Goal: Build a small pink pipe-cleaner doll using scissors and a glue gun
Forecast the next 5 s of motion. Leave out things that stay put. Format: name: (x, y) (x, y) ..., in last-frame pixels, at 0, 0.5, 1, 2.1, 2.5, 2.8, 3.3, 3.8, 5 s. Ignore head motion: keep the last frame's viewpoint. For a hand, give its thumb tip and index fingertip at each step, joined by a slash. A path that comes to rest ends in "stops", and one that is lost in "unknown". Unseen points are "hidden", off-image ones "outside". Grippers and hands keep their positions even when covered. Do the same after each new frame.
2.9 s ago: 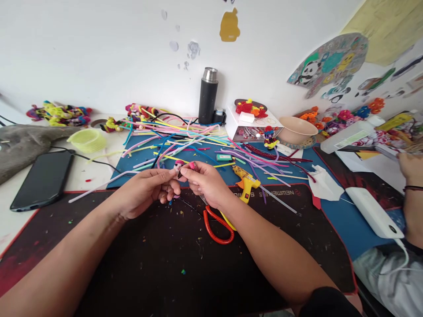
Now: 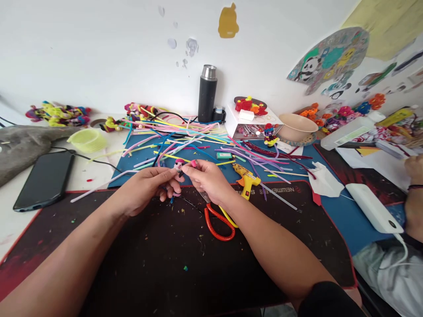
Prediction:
pink pipe-cleaner doll body: (194, 164) (193, 165) (193, 164) (193, 164) (185, 165) (179, 181) (170, 192) stops
red and yellow scissors: (215, 215) (215, 215) (215, 215) (215, 215) (215, 215) (215, 215) (215, 215) (212, 207) (225, 192)
tiny black pipe-cleaner piece: hidden hidden hidden (180, 171) (171, 168) (161, 160) hidden hidden hidden
left hand: (184, 171)/(181, 186) (184, 174)/(180, 186) (186, 177)/(179, 183) (183, 177)/(176, 180) (175, 169)/(170, 174) (163, 160)/(162, 166) (160, 157)/(158, 165) (163, 162)/(157, 171) (163, 162)/(158, 171)
right hand: (177, 167)/(189, 171) (177, 167)/(188, 172) (178, 167)/(188, 172) (180, 163)/(190, 172) (178, 165)/(182, 172) (169, 183)/(175, 185) (172, 180)/(173, 172) (214, 216)/(212, 201) (226, 188)/(219, 193)

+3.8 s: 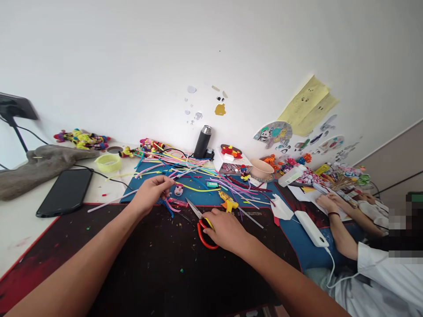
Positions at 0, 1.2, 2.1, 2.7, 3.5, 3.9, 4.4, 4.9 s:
red and yellow scissors: (203, 222) (217, 203) (202, 210) (199, 212) stops
tiny black pipe-cleaner piece: hidden hidden (177, 180) (183, 185) stops
left hand: (179, 182)/(171, 189) (179, 182)/(171, 189) (181, 182)/(174, 189) (182, 187)/(179, 192) (184, 188)/(180, 193) stops
right hand: (204, 229)/(202, 219) (218, 200)/(212, 206) (203, 202)/(193, 203) (192, 207)/(189, 204) (191, 207)/(188, 205) (191, 208)/(188, 205) (189, 208)/(187, 205) (186, 212)/(188, 207)

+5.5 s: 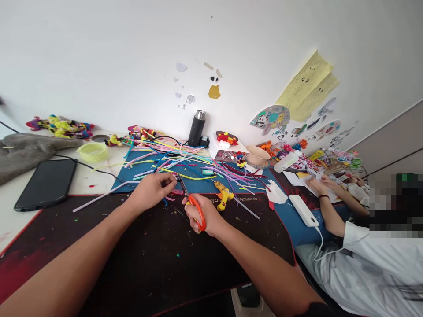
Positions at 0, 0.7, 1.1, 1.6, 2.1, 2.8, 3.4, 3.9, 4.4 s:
red and yellow scissors: (192, 205) (197, 200) (192, 189) (188, 186) (188, 189) stops
left hand: (178, 183)/(175, 188) (178, 178)/(173, 184) (179, 176)/(173, 183) (180, 176)/(173, 182) (178, 174)/(172, 180) (177, 173)/(172, 181) (177, 171)/(174, 182) (182, 176)/(174, 184) (184, 175)/(175, 184)
right hand: (184, 211)/(184, 202) (186, 200)/(187, 199) (184, 186)/(186, 183) (186, 187)/(189, 183) (187, 183)/(188, 186) (174, 171)/(175, 174) (179, 172)/(180, 175) (178, 176)/(179, 179) (178, 176)/(180, 178)

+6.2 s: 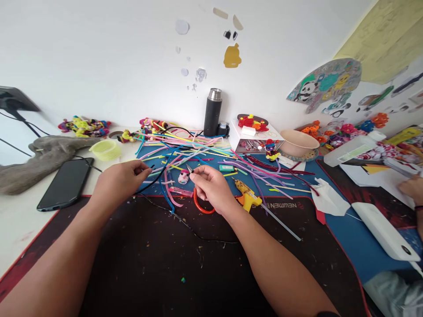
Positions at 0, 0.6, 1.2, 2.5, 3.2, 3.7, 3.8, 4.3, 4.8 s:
yellow glue gun: (249, 197) (249, 197) (249, 197) (249, 197) (249, 197) (244, 198) (246, 198) (247, 197) (213, 182)
tiny black pipe-cleaner piece: (192, 172) (188, 176) (188, 175) (183, 181) (178, 176) hidden hidden hidden hidden
long black pipe cleaner: (160, 179) (156, 180) (156, 180) (131, 184) stops
right hand: (188, 174)/(194, 177) (185, 177)/(191, 180) (185, 177)/(191, 179) (184, 178)/(186, 180) (201, 180)/(203, 183) (237, 196)/(240, 201) (240, 206)/(241, 203) (237, 220)/(236, 216) (202, 212)/(202, 203)

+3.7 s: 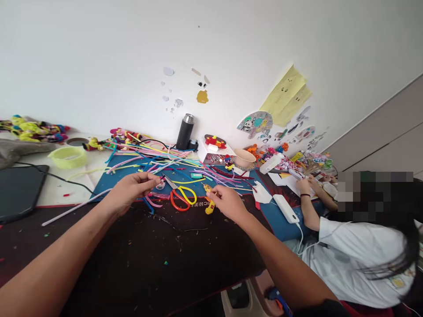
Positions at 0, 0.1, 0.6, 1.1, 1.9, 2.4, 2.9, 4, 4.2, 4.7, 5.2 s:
yellow glue gun: (211, 196) (212, 197) (212, 197) (187, 185) (178, 177) (177, 174) (179, 177) (187, 164) (194, 164) (186, 173) (185, 177)
left hand: (166, 179)/(158, 185) (166, 179)/(159, 186) (172, 187)/(165, 190) (177, 198)/(174, 197) (171, 189)/(169, 189) (172, 191)/(168, 193) (178, 198)/(173, 205) (159, 172)/(149, 180) (159, 168)/(150, 177) stops
right hand: (206, 193)/(208, 197) (209, 200)/(209, 199) (206, 213)/(205, 211) (181, 207)/(179, 201) (172, 189)/(179, 191) (175, 190)/(178, 190) (172, 195)/(171, 187) (183, 173)/(181, 171) (192, 166)/(183, 168) (187, 171)/(178, 181) (181, 177)/(177, 196)

